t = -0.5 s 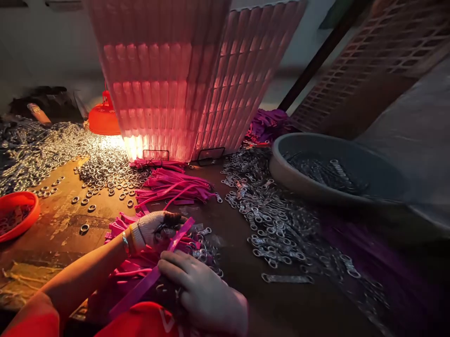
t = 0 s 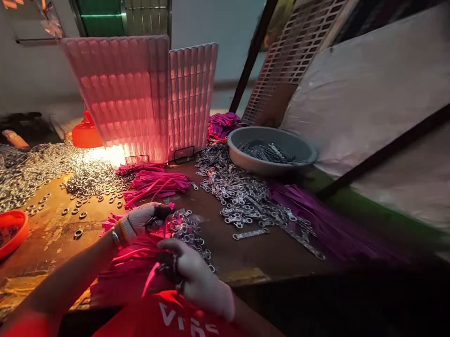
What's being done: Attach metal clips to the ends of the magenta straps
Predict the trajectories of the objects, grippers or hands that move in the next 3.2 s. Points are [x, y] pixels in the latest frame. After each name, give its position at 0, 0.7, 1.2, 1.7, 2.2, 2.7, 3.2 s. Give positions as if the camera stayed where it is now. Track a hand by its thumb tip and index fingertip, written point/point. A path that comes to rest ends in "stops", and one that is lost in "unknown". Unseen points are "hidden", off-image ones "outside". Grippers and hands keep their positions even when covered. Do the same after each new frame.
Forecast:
magenta strap: [152, 275] [189, 297] [217, 293] [201, 278] [160, 228] hidden hidden
metal clip: hidden hidden hidden [217, 255] [199, 233] hidden hidden
metal clip: hidden hidden hidden hidden hidden [229, 212] [210, 208]
left hand: [170, 210]/[169, 214] [214, 258]/[195, 257] [237, 285]/[233, 269] [214, 275]/[210, 276] [132, 214]/[140, 222] [167, 216]/[172, 209] [172, 207]/[171, 219]

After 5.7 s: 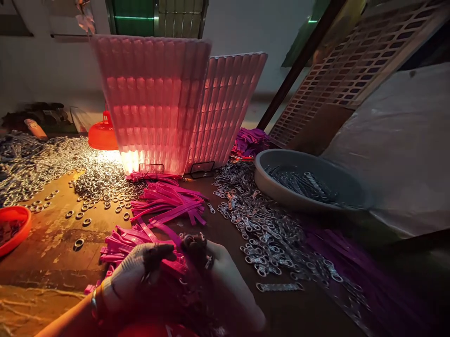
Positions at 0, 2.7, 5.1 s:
metal clip: hidden [239, 235] [209, 236]
left hand: [168, 254]/[176, 256] [170, 226]/[177, 233] [203, 220]/[200, 227]
right hand: [186, 245]/[183, 259] [238, 238]/[237, 236] [223, 251]/[211, 245]

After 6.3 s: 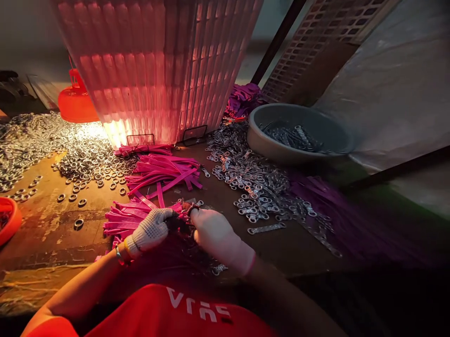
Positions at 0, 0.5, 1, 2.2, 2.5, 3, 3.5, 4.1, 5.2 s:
magenta strap: [179, 215] [167, 214] hidden hidden hidden hidden hidden hidden hidden
magenta strap: hidden hidden hidden hidden hidden hidden [174, 175] [183, 228] [164, 226]
metal clip: hidden hidden [244, 207] [172, 214] [178, 213] [204, 201] [207, 198] [190, 214] [188, 214]
left hand: [180, 220]/[181, 228] [166, 211]/[169, 214] [164, 187]/[172, 187] [167, 218]/[168, 220] [173, 209]/[171, 216] unknown
right hand: [200, 226]/[192, 223] [188, 226]/[191, 223] [253, 212]/[245, 211] [172, 214]/[170, 207] [188, 221]/[184, 221] [204, 203]/[204, 212] [214, 209]/[204, 207] [205, 224]/[196, 221] [191, 223]/[190, 222]

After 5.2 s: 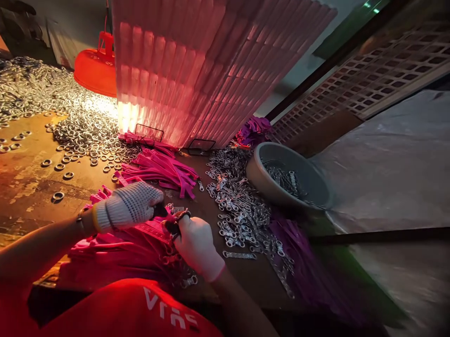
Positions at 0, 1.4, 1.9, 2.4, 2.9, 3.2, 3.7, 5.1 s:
magenta strap: hidden hidden hidden [175, 179] [169, 197] [165, 195] [159, 233] hidden
metal clip: hidden [175, 221] [199, 215] [196, 209] [185, 224] [179, 224] [178, 223] hidden
left hand: [160, 209]/[158, 212] [170, 226]/[166, 224] unknown
right hand: [178, 228]/[177, 226] [178, 230]/[168, 217] [198, 222]/[192, 222] [200, 224]/[190, 216] [196, 236]/[188, 232] [190, 237]/[181, 232] [185, 236]/[178, 233] [176, 213]/[167, 198]

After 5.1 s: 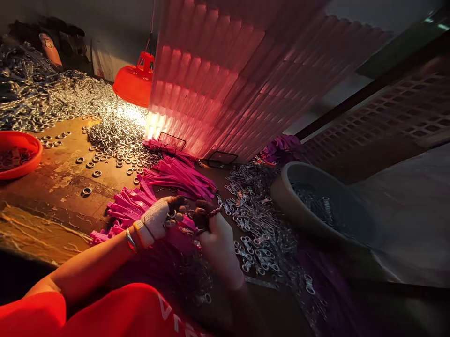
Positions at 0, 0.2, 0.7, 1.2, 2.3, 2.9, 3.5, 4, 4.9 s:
magenta strap: hidden hidden hidden [189, 184] [196, 210] [181, 221] hidden hidden hidden
metal clip: [191, 214] [192, 216] [205, 219] [227, 232] [202, 234] [202, 226] hidden hidden hidden
metal clip: hidden hidden hidden hidden hidden hidden [218, 195] [201, 216] [192, 232]
left hand: [188, 208]/[189, 212] [190, 218]/[184, 221] [208, 211]/[206, 215] [213, 207]/[215, 208] [194, 232]/[192, 240] [188, 218]/[188, 223] [189, 196]/[199, 209] [190, 226]/[198, 214] [191, 235]/[185, 241]
right hand: [198, 221]/[191, 205] [195, 228]/[188, 209] [212, 232]/[209, 234] [229, 239]/[221, 237] [212, 249]/[202, 242] [210, 245]/[205, 240] [223, 200]/[222, 198] [211, 226]/[201, 209] [202, 242]/[194, 222]

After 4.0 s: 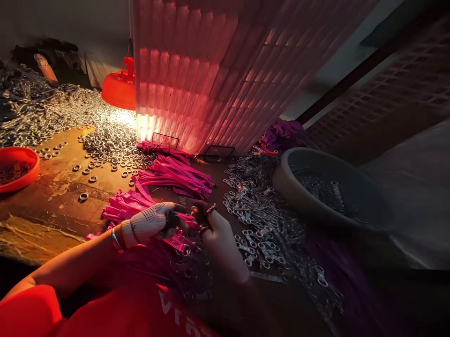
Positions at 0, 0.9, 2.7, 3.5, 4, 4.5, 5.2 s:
magenta strap: hidden hidden [190, 166] [185, 191] [185, 194] [179, 207] hidden
metal clip: [195, 213] [185, 230] [216, 221] [194, 219] [190, 222] [200, 216] hidden
left hand: [177, 223]/[189, 211] [178, 232]/[173, 239] [221, 189]/[219, 190] [190, 226]/[193, 231] [182, 228]/[181, 235] [169, 183]/[171, 190] [169, 226]/[182, 194]
right hand: [202, 222]/[192, 206] [192, 238]/[181, 219] [225, 226]/[215, 217] [208, 236]/[200, 228] [195, 239]/[191, 235] [224, 208]/[222, 208] [220, 212]/[215, 207]

